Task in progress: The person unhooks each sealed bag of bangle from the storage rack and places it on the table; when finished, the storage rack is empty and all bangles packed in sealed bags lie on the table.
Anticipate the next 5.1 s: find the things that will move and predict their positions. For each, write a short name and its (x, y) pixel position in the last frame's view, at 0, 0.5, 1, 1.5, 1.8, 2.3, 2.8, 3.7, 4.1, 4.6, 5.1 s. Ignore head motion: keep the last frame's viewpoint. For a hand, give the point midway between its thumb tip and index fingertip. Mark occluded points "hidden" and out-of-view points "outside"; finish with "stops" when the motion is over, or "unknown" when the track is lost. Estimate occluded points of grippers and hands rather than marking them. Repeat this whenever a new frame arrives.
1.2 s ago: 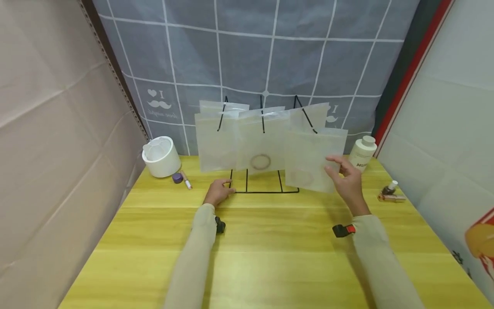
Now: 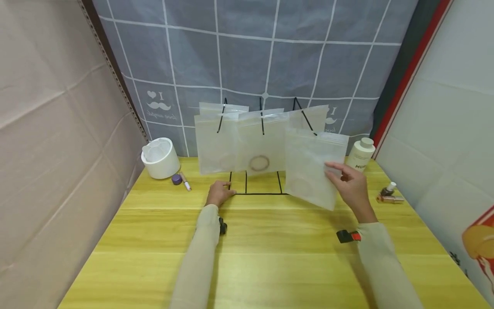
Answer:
sealed plastic bag with pink bangle: (314, 168) (329, 181) (378, 246) (388, 242) (389, 241) (390, 239) (395, 246) stops
sealed plastic bag with pale bangle: (306, 120) (306, 120) (306, 120) (306, 120) (306, 120) (306, 120) (306, 120) (306, 120) (295, 138) (299, 145) (306, 159)
right hand: (329, 169) (345, 183) (393, 231) (405, 236) (405, 235) (407, 234) (403, 216) (320, 135) (314, 136) (316, 143) (326, 156)

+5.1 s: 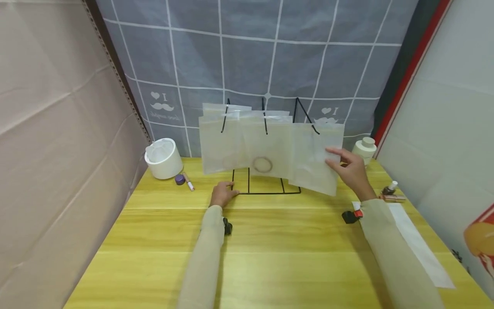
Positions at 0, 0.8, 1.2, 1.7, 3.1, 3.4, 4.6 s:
sealed plastic bag with pale bangle: (315, 158) (345, 188) (340, 231) (343, 234) (330, 235) stops
right hand: (328, 155) (364, 185) (353, 216) (355, 227) (320, 171) (296, 147) (279, 150)

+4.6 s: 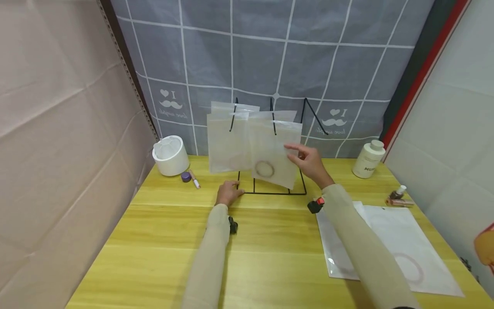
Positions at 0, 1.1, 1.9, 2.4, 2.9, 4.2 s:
sealed plastic bag with dark brown bangle: (274, 154) (296, 179) (300, 233) (300, 233) stops
sealed plastic bag with blue-gray bangle: (276, 118) (276, 118) (276, 118) (276, 118) (276, 118) (268, 139)
right hand: (287, 150) (309, 180) (310, 222) (311, 225) (316, 211) (282, 135)

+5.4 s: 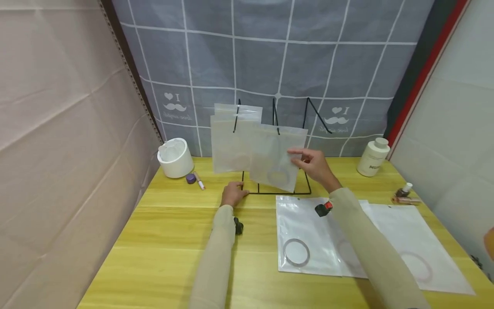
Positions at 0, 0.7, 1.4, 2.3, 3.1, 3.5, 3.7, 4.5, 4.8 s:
sealed plastic bag with blue-gray bangle: (277, 157) (283, 164) (262, 235) (254, 230) stops
left hand: (246, 187) (246, 188) (244, 188) (244, 188) (244, 188) (239, 179) (224, 165) (224, 139) (224, 139)
right hand: (290, 157) (297, 168) (273, 222) (276, 206) (307, 187) stops

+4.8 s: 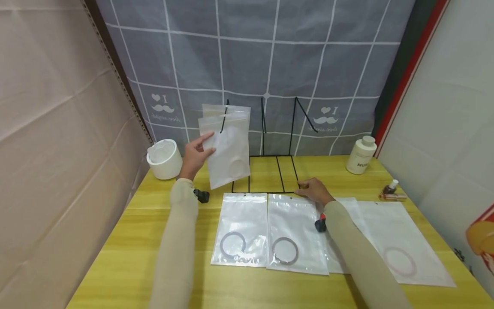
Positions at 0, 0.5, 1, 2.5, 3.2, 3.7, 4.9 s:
sealed plastic bag with light pink bangle: (225, 153) (224, 158) (217, 171) (195, 231) (202, 236) stops
sealed plastic bag with lavender bangle: (227, 112) (227, 112) (227, 112) (227, 112) (227, 112) (227, 112) (227, 139)
left hand: (213, 140) (209, 149) (201, 160) (182, 217) (182, 207) (207, 163) (216, 136)

